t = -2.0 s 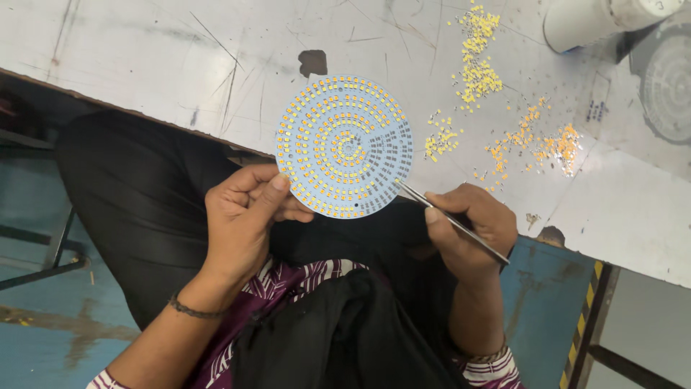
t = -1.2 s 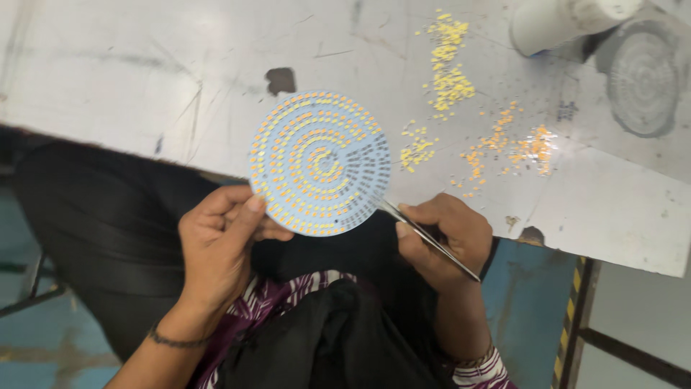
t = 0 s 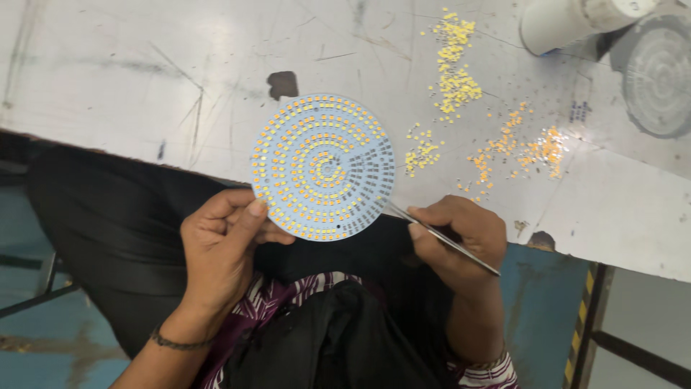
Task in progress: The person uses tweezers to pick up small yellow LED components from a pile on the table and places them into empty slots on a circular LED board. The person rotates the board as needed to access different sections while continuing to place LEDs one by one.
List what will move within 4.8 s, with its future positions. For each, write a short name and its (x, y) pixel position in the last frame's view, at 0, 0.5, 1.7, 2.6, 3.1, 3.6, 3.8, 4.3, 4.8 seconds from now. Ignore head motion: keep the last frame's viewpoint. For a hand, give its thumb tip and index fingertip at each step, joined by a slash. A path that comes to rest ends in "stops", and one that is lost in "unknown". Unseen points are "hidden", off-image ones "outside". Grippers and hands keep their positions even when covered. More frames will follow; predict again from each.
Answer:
metal tweezers: (441, 237) (425, 229) (465, 220) (427, 219) (475, 188) (456, 183) (460, 182) (443, 201) (407, 211)
left hand: (258, 204)/(269, 197) (261, 203)/(273, 197) (258, 204)/(271, 198) (256, 205)/(268, 198) (255, 204)/(267, 196) (257, 204)/(269, 198) (256, 204)/(269, 198) (252, 202)/(267, 197) (245, 199)/(261, 196)
right hand: (415, 224)/(419, 209) (396, 222)/(402, 206) (441, 206)/(449, 195) (399, 216)/(400, 200) (448, 172)/(455, 160) (433, 171)/(443, 158) (438, 171)/(446, 158) (411, 185)/(417, 172) (380, 211)/(384, 194)

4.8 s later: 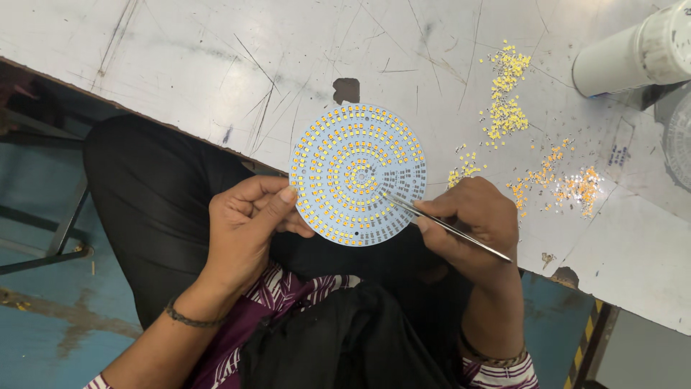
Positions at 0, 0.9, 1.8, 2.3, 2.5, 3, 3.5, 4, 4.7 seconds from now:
metal tweezers: (446, 226) (538, 222) (505, 206) (502, 206) (492, 217) (446, 222) (525, 208) (511, 204) (466, 224)
right hand: (418, 221)/(426, 206) (508, 193)/(515, 188) (481, 197)/(492, 181) (479, 198)/(487, 181) (462, 206)/(469, 191) (418, 219)/(423, 201) (497, 189)/(506, 180) (489, 189)/(500, 180) (440, 216)/(446, 202)

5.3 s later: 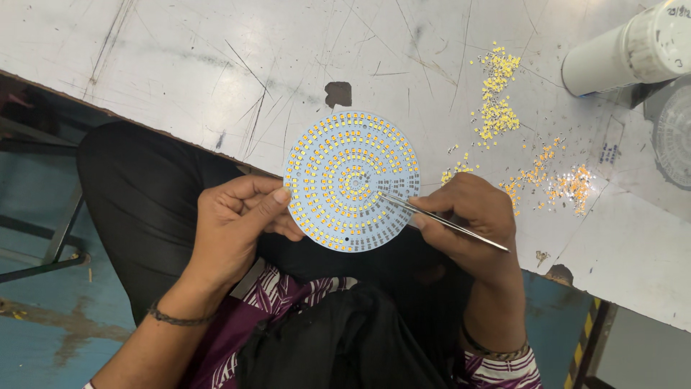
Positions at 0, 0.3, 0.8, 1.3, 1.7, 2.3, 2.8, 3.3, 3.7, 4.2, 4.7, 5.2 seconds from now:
circular LED board: (352, 182) (349, 186) (348, 185) (345, 188) (339, 190) (339, 190) (341, 188) (341, 186) (339, 185) (338, 196) stops
metal tweezers: (443, 221) (442, 222) (438, 225) (539, 207) (516, 205) (512, 204) (510, 207) (433, 219) (432, 220) (519, 198) (522, 194) (514, 192)
left hand: (282, 192)/(294, 191) (276, 189)/(288, 189) (276, 188)/(287, 189) (276, 188)/(285, 190) (271, 191)/(281, 192) (270, 190)/(279, 190) (273, 188)/(282, 190) (267, 182)/(277, 185) (264, 184)/(274, 186) (269, 189)/(279, 190) stops
right hand: (415, 220)/(419, 201) (416, 223)/(419, 205) (409, 223)/(411, 208) (510, 187)/(518, 180) (494, 192)/(506, 180) (488, 194)/(499, 180) (481, 194)/(489, 182) (403, 217)/(409, 202) (403, 217)/(407, 203) (494, 184)/(503, 174) (498, 178)/(507, 169) (492, 179)/(503, 169)

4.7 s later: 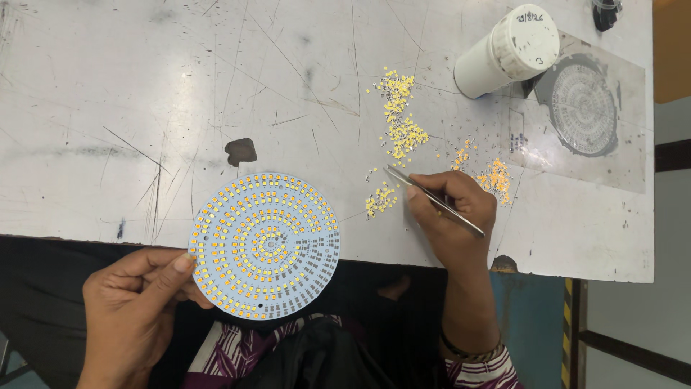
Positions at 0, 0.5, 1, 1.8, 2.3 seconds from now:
circular LED board: (263, 246) (263, 245) (266, 235) (260, 241) (274, 232)
metal tweezers: (434, 199) (427, 198) (367, 253) (355, 243) (506, 169)
right hand: (409, 189)/(416, 178) (404, 191)/(412, 179) (342, 255)/(341, 237) (328, 252)/(328, 235) (521, 188)/(501, 178)

